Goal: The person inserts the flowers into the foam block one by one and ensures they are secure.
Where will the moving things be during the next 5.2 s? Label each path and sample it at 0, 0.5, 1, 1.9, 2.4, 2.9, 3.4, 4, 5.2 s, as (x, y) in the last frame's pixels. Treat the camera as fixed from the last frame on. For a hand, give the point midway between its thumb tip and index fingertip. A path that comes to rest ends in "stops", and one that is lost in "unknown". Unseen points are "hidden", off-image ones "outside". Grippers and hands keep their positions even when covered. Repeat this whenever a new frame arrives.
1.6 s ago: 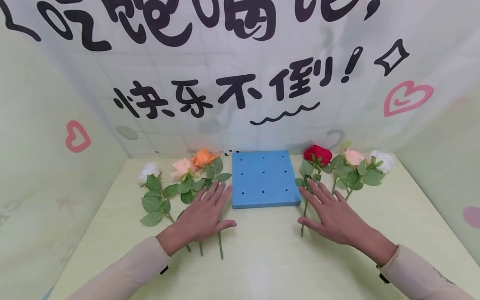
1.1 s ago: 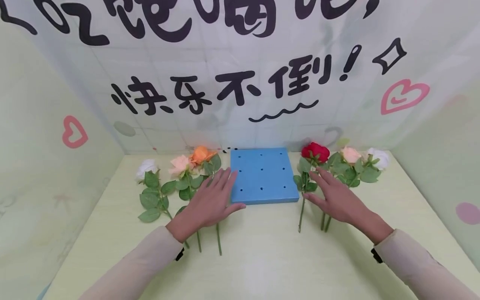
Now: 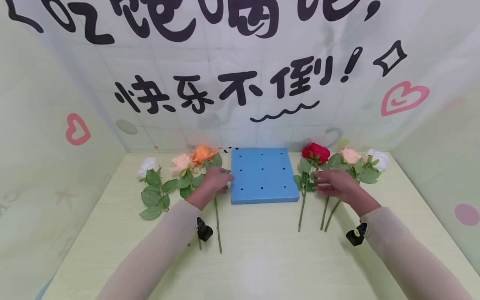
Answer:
red rose: (307, 176) (307, 176) (306, 176) (318, 165) (330, 139) (332, 120) (318, 114) (309, 114) (304, 116)
right hand: (307, 173) (300, 178) (295, 183) (306, 170) (317, 144) (316, 126) (302, 122) (293, 123) (288, 126)

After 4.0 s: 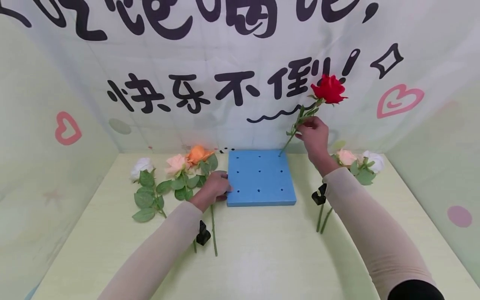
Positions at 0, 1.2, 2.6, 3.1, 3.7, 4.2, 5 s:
pale pink rose: (338, 163) (338, 163) (338, 163) (338, 163) (338, 163) (338, 163) (311, 177)
right hand: (290, 124) (285, 126) (300, 133) (312, 145) (320, 162) (322, 171) (317, 178)

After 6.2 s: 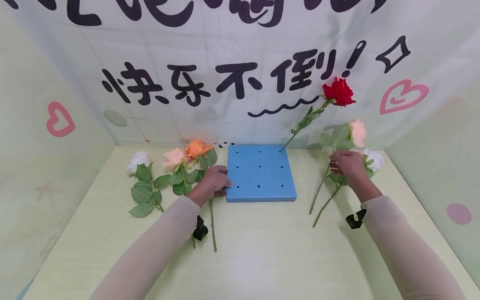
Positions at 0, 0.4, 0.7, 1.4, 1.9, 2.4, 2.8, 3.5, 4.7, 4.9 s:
pale pink rose: (332, 160) (337, 149) (339, 143) (339, 130) (326, 124) (321, 124) (316, 127) stops
right hand: (321, 156) (325, 147) (327, 144) (324, 133) (311, 128) (305, 128) (300, 130) (303, 132) (326, 142) (335, 146)

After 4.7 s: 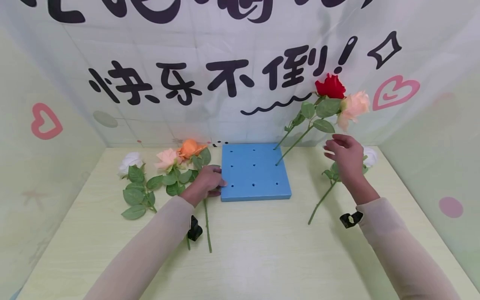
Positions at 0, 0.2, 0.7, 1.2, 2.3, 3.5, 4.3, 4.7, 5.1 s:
white rose: (337, 178) (337, 178) (337, 178) (337, 178) (337, 177) (352, 167) (355, 153) (357, 149) (355, 144)
right hand: (320, 139) (328, 143) (336, 153) (336, 164) (331, 173) (347, 160) (350, 150) (350, 147) (350, 143)

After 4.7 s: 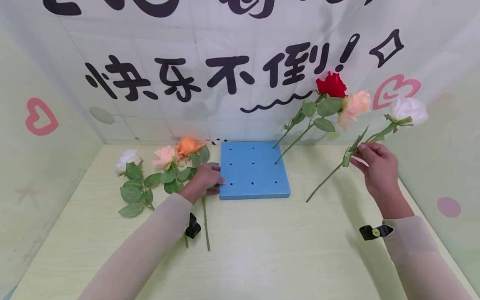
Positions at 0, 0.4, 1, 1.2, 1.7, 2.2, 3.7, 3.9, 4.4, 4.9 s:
white rose: (359, 148) (357, 143) (346, 136) (338, 132) (326, 132) (320, 134) (322, 139) stops
left hand: (215, 173) (215, 172) (215, 172) (215, 173) (216, 172) (215, 173) (212, 171) (207, 170) (197, 173) (196, 177)
right hand: (350, 147) (351, 142) (336, 137) (326, 134) (313, 132) (307, 136) (314, 146) (314, 149) (306, 161) (293, 172)

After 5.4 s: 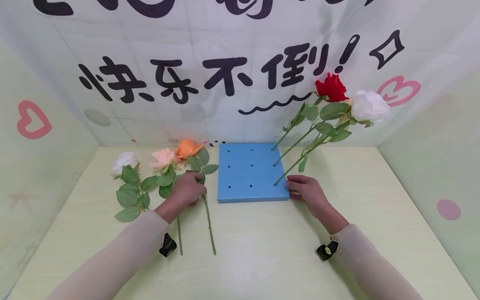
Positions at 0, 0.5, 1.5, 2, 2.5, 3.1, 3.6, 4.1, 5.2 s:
orange rose: (202, 185) (205, 186) (201, 187) (204, 186) (201, 169) (194, 151) (192, 127) (198, 114) (195, 103)
left hand: (195, 183) (196, 183) (190, 180) (189, 181) (190, 173) (191, 154) (193, 138) (196, 125) (194, 114)

